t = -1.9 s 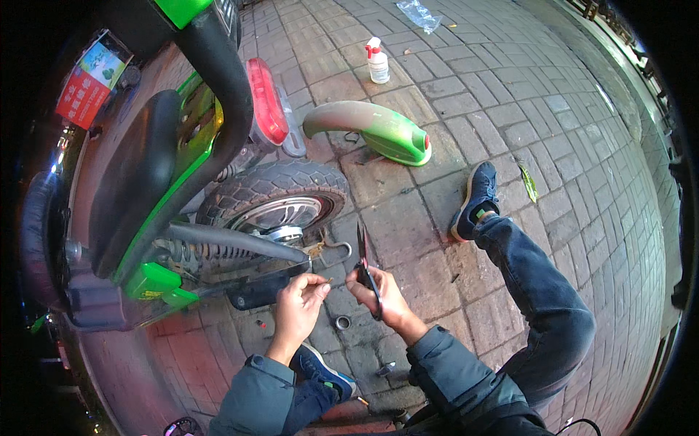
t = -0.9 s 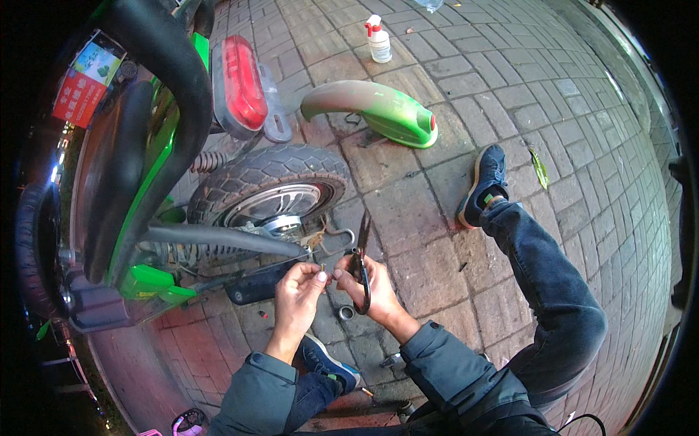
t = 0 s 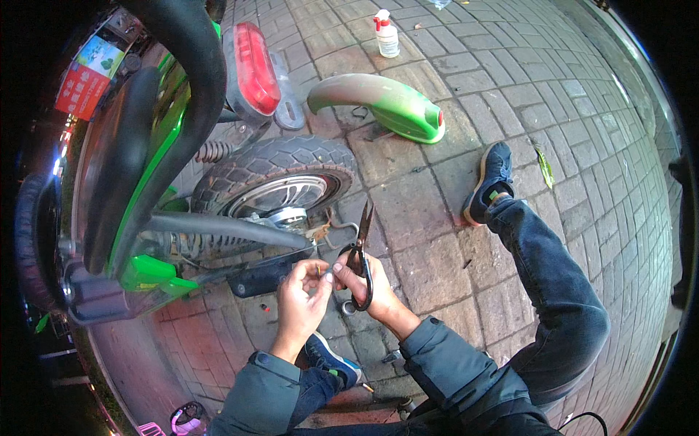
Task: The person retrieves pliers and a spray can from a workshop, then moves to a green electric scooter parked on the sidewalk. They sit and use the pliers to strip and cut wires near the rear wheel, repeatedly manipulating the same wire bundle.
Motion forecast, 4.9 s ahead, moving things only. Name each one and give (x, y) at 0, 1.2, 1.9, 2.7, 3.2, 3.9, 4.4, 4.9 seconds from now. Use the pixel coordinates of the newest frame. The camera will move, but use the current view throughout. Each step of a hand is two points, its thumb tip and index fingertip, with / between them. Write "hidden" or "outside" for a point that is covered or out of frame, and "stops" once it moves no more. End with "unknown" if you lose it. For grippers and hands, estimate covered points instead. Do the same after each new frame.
black-handled scissors: (359, 251) (371, 244) (359, 281) (357, 280) (362, 265) (359, 281) (359, 285) (366, 285)
multicolored wire bundle: (331, 269) (331, 267) (348, 249) (353, 254) (351, 259) (352, 251) (350, 255) (339, 263)
left hand: (326, 272)/(322, 268) (327, 276)/(323, 265) (341, 260)/(337, 253) (343, 265)/(340, 259) (338, 265)/(338, 258) (353, 270)/(345, 261) (357, 271)/(337, 272) (365, 268)/(335, 271)
right hand: (333, 266)/(337, 268) (343, 257)/(343, 264) (350, 293)/(366, 295) (346, 289)/(365, 289) (356, 278)/(370, 264) (347, 285)/(362, 282) (345, 290)/(355, 287) (348, 282)/(348, 273)

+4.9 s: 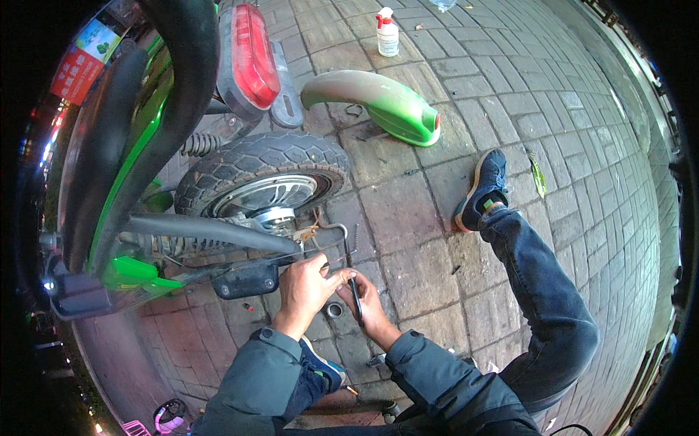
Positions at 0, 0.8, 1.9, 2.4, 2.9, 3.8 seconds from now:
black-handled scissors: (354, 289) (386, 250) (382, 255) (353, 278) (355, 276) (409, 256)
multicolored wire bundle: (327, 267) (347, 262) (344, 268) (329, 249) (334, 251) (332, 267)
left hand: (354, 273)/(323, 275) (341, 266)/(336, 261) (335, 271)/(338, 264) (334, 259)/(332, 258) (344, 267)/(336, 263) (348, 276)/(327, 280)
right hand: (336, 285)/(336, 277) (351, 265)/(362, 254) (348, 268)/(361, 261) (346, 287)/(366, 285) (351, 285)/(371, 284) (388, 259)/(392, 276)

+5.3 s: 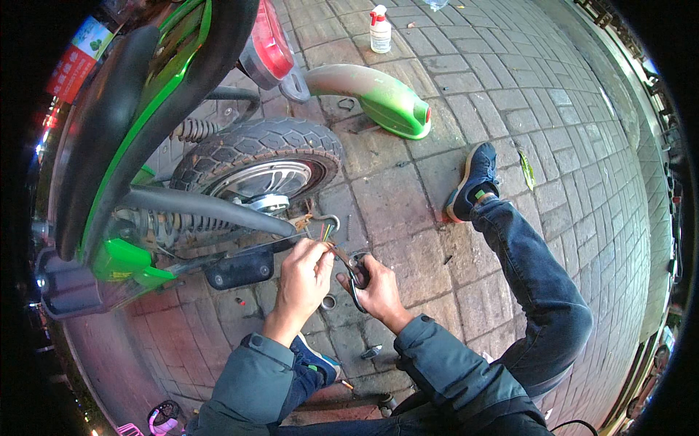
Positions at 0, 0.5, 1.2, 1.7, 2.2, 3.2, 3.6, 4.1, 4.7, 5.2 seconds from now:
black-handled scissors: (349, 266) (353, 265) (351, 273) (404, 241) (371, 240) (333, 239) (335, 238) (325, 270) (322, 286) (327, 289)
multicolored wire bundle: (325, 237) (329, 239) (331, 246) (322, 250) (333, 251) (294, 271) (287, 274) (282, 271) (296, 271) (300, 275)
left hand: (330, 254)/(331, 248) (338, 258)/(331, 255) (347, 262)/(323, 268) (344, 262)/(323, 265) (327, 255)/(324, 242) (295, 274)/(294, 270) (286, 270)/(286, 269) (284, 274)/(282, 272) (295, 279)/(290, 279) (318, 284)/(306, 282)
right hand: (338, 277)/(362, 275) (342, 278)/(367, 274) (338, 281)/(360, 285) (381, 247)/(382, 260) (339, 255)/(354, 251) (301, 268)/(319, 259) (300, 267)/(318, 257) (314, 285)/(337, 276) (319, 301)/(344, 292) (331, 303)/(346, 293)

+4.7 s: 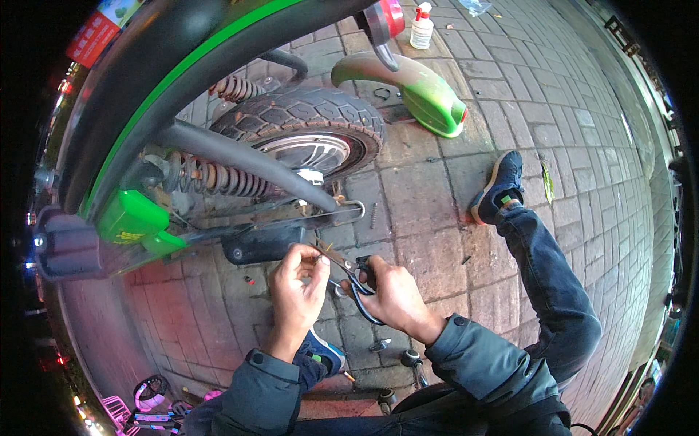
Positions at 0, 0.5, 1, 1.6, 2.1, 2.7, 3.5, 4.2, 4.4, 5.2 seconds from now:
black-handled scissors: (349, 270) (353, 274) (356, 280) (419, 245) (377, 228) (374, 230) (383, 235) (359, 269) stops
left hand: (324, 260)/(318, 259) (350, 268)/(336, 265) (353, 269)/(339, 264) (346, 267)/(323, 261) (329, 251)/(326, 252) (329, 247)/(328, 247) (326, 246)/(325, 245) (328, 243)/(324, 241) (330, 247)/(325, 245) (347, 264)/(338, 261)
right hand: (345, 286)/(371, 280) (356, 290)/(372, 281) (349, 290)/(367, 285) (391, 250)/(396, 264) (340, 249)/(359, 239) (338, 247)/(357, 241) (345, 250)/(359, 251) (353, 286)/(380, 283) stops

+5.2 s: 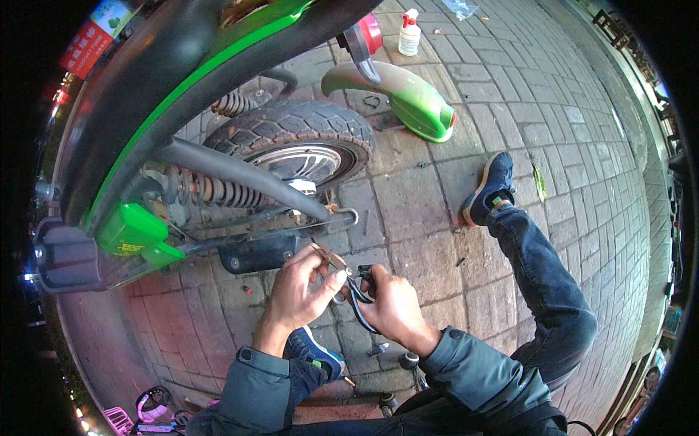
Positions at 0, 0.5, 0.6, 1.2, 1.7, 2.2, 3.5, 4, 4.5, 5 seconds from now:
black-handled scissors: (348, 274) (412, 241) (414, 241) (343, 276) (342, 274) (417, 234) (367, 234) (363, 222) (375, 252) (348, 277)
multicolored wire bundle: (324, 261) (319, 267) (322, 253) (308, 246) (312, 248) (313, 241) (326, 248) (322, 245) (314, 248) (321, 248)
left hand: (341, 270)/(332, 268) (334, 266)/(320, 262) (330, 260)/(321, 253) (311, 250)/(309, 251) (318, 253)/(313, 260) (309, 246)/(311, 238) (324, 250)/(323, 250) stops
right hand: (348, 294)/(370, 288) (385, 248)/(393, 263) (389, 246)/(394, 261) (335, 288)/(363, 289) (339, 289)/(364, 286) (396, 237)/(400, 260) (336, 246)/(351, 237) (329, 243)/(344, 236) (350, 258)/(370, 260) (339, 290)/(365, 289)

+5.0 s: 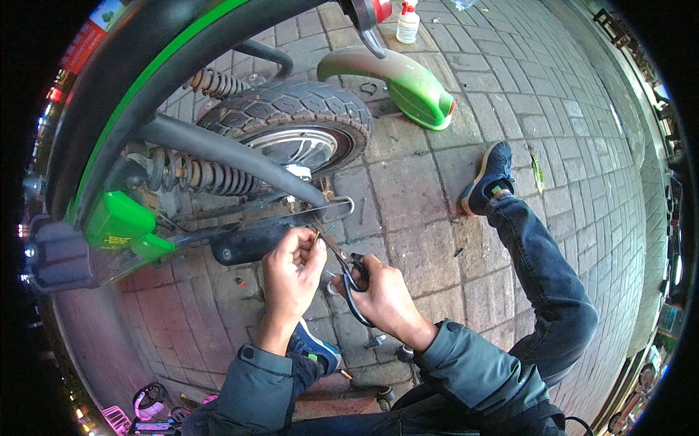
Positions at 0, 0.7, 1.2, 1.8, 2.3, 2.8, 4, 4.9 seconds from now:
black-handled scissors: (345, 267) (345, 250) (350, 263) (346, 268) (373, 256) (351, 261) (376, 268) (373, 209)
multicolored wire bundle: (317, 237) (309, 247) (320, 252) (319, 240) (327, 233) (319, 231) (311, 250) (330, 234)
left hand: (321, 242)/(316, 240) (314, 247)/(319, 248) (348, 269)/(338, 264) (345, 258)/(313, 265) (325, 240)/(323, 236) (316, 236)/(316, 236) (345, 253)/(307, 260) (326, 240)/(323, 237)
right hand: (335, 281)/(363, 279) (353, 261)/(365, 241) (354, 276)/(367, 260) (332, 280)/(356, 278) (350, 257)/(372, 266) (338, 276)/(368, 280) (353, 265)/(371, 282) (337, 237)/(355, 230)

